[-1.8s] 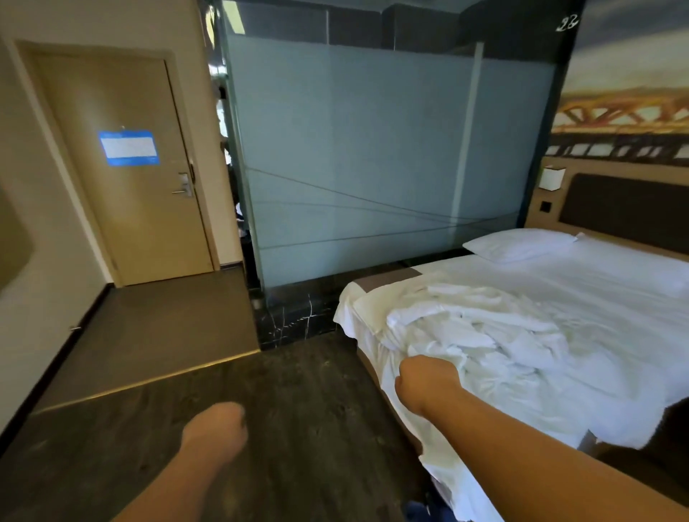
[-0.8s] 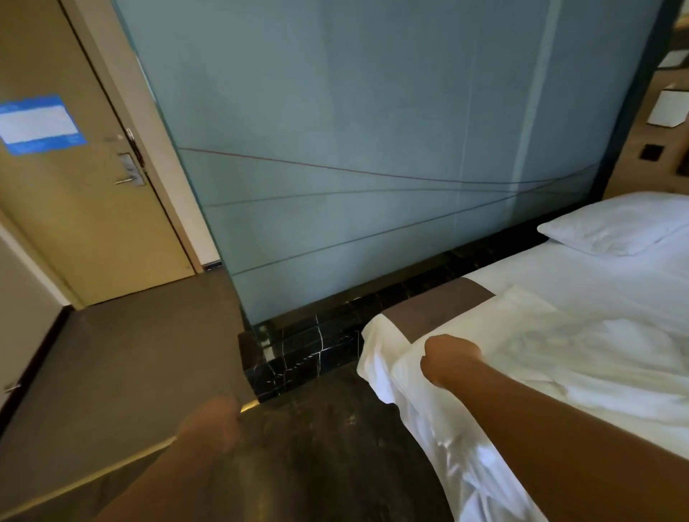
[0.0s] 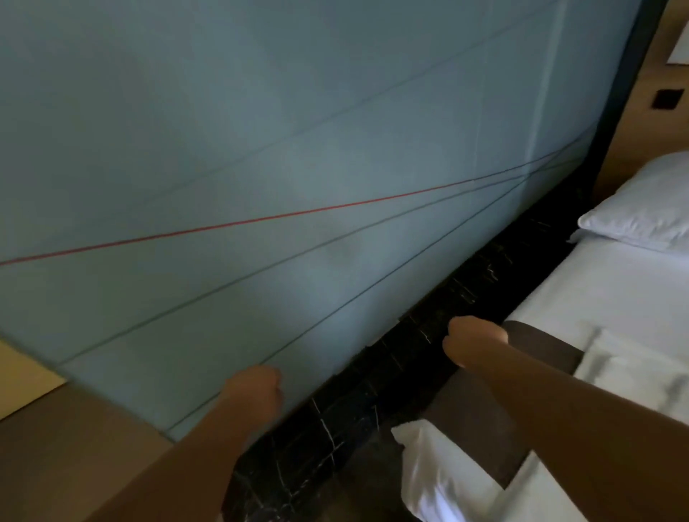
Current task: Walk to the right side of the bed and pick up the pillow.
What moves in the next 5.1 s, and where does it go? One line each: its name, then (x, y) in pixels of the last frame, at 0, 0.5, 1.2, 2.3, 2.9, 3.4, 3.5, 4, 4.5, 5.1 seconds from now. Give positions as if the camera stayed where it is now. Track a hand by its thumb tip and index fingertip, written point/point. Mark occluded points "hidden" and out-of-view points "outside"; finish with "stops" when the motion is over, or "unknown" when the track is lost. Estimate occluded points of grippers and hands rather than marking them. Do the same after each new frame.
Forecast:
white pillow with one quilted side: (652, 207) (652, 207) (652, 207) (652, 207) (652, 207) (652, 207) (652, 207) (652, 207) (652, 207) (663, 222)
left hand: (276, 384)/(270, 385) (342, 293)/(338, 294) (503, 258)/(492, 257) (629, 292)/(619, 287) (603, 218)/(596, 217) (615, 200)/(606, 202) (610, 196)/(602, 197) (611, 180)/(603, 180) (630, 172)/(621, 175) (644, 176)/(640, 195)
right hand: (453, 339)/(454, 345) (485, 292)/(489, 295) (671, 363)/(663, 365) (687, 376)/(673, 380) (675, 272)/(662, 273) outside/(687, 212) outside outside outside outside

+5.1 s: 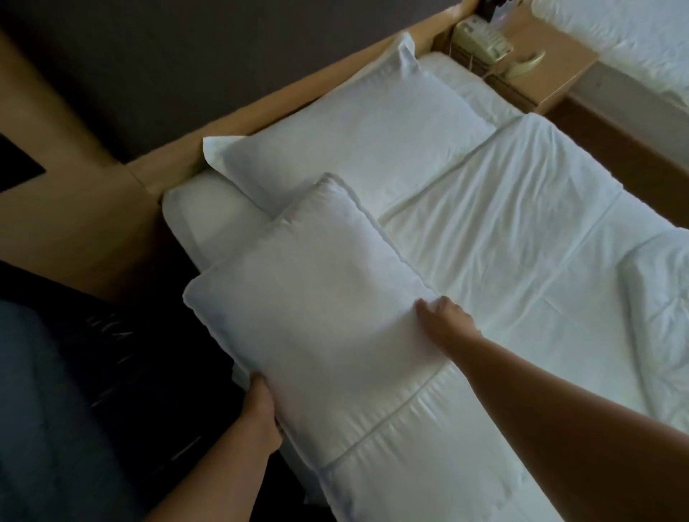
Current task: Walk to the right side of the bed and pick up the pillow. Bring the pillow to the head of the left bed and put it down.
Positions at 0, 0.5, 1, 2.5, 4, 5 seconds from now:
white pillow with one quilted side: (361, 379) (389, 409) outside hidden hidden hidden
left hand: (259, 367)/(285, 376) (299, 364)/(321, 366) (658, 449)/(632, 461) unknown
right hand: (421, 299)/(434, 309) (469, 320)/(473, 358) outside unknown

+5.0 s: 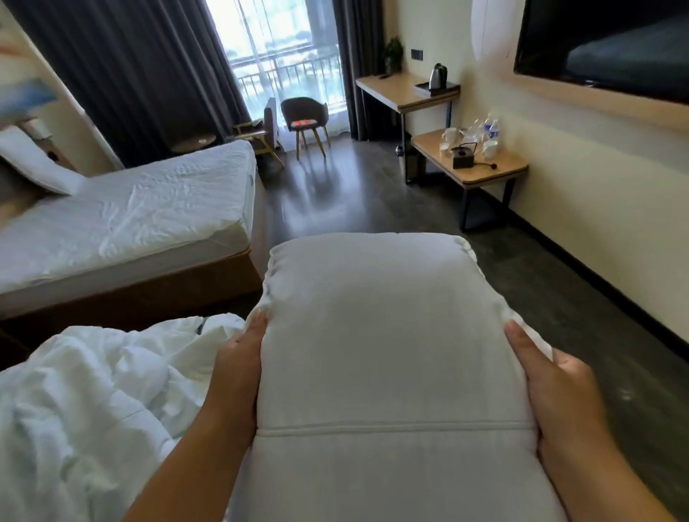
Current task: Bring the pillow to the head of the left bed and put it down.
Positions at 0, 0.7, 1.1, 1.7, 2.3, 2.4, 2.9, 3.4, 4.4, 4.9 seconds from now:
white pillow with one quilted side: (394, 396) (310, 221) (283, 195) (226, 174) (178, 178) (169, 176) (129, 185) (66, 198) outside outside
left hand: (268, 309)/(286, 319) (241, 199)/(257, 212) (219, 181)/(231, 190) (165, 173)/(174, 174) (121, 177)/(129, 181) (110, 173)/(117, 177) (71, 180)/(71, 186) (0, 199)/(6, 201) outside outside
right hand: (504, 322)/(493, 343) (352, 174)/(355, 187) (308, 155)/(308, 164) (237, 138)/(240, 148) (183, 148)/(188, 155) (171, 145)/(178, 155) (128, 159)/(134, 168) (66, 171)/(76, 179) outside outside

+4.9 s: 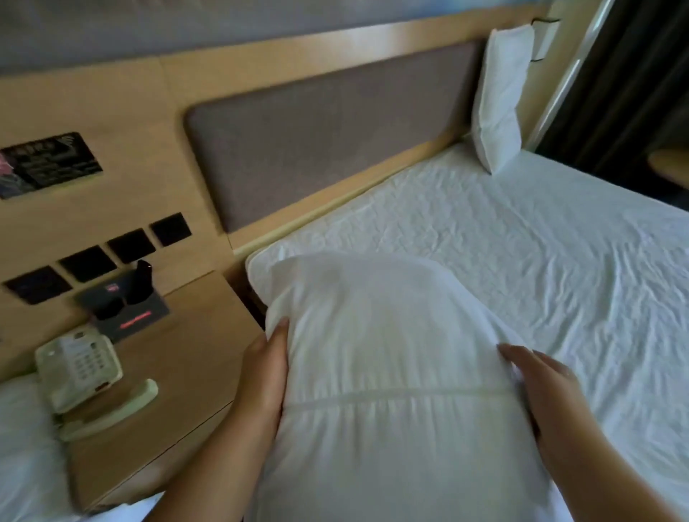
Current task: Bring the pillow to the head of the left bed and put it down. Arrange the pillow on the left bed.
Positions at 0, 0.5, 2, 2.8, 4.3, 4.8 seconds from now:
white pillow with one quilted side: (397, 393) (395, 333) (395, 292) (398, 304) (432, 234) (408, 292)
left hand: (290, 313)/(301, 317) (300, 252)/(305, 256) (386, 270)/(403, 269) (390, 284)/(396, 289) (429, 202)/(427, 202) (414, 247)/(404, 251)
right hand: (495, 350)/(491, 366) (485, 300)/(494, 306) (434, 328)/(445, 328) (444, 313)/(451, 312) (469, 218)/(464, 217) (470, 313)/(471, 325)

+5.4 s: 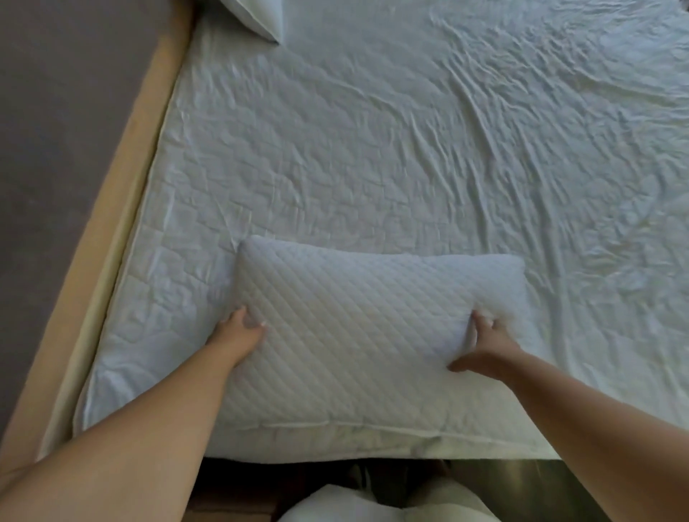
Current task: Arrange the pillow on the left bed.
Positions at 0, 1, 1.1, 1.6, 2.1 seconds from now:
white pillow with one quilted side: (377, 344) (370, 344) (338, 343) (27, 339) outside
left hand: (263, 322)/(242, 306) (258, 286)/(250, 290) (232, 268)/(221, 279) outside outside
right hand: (450, 369)/(477, 308) (479, 384)/(492, 329) (459, 387)/(464, 338) (214, 382)/(237, 318) (103, 402)/(154, 334)

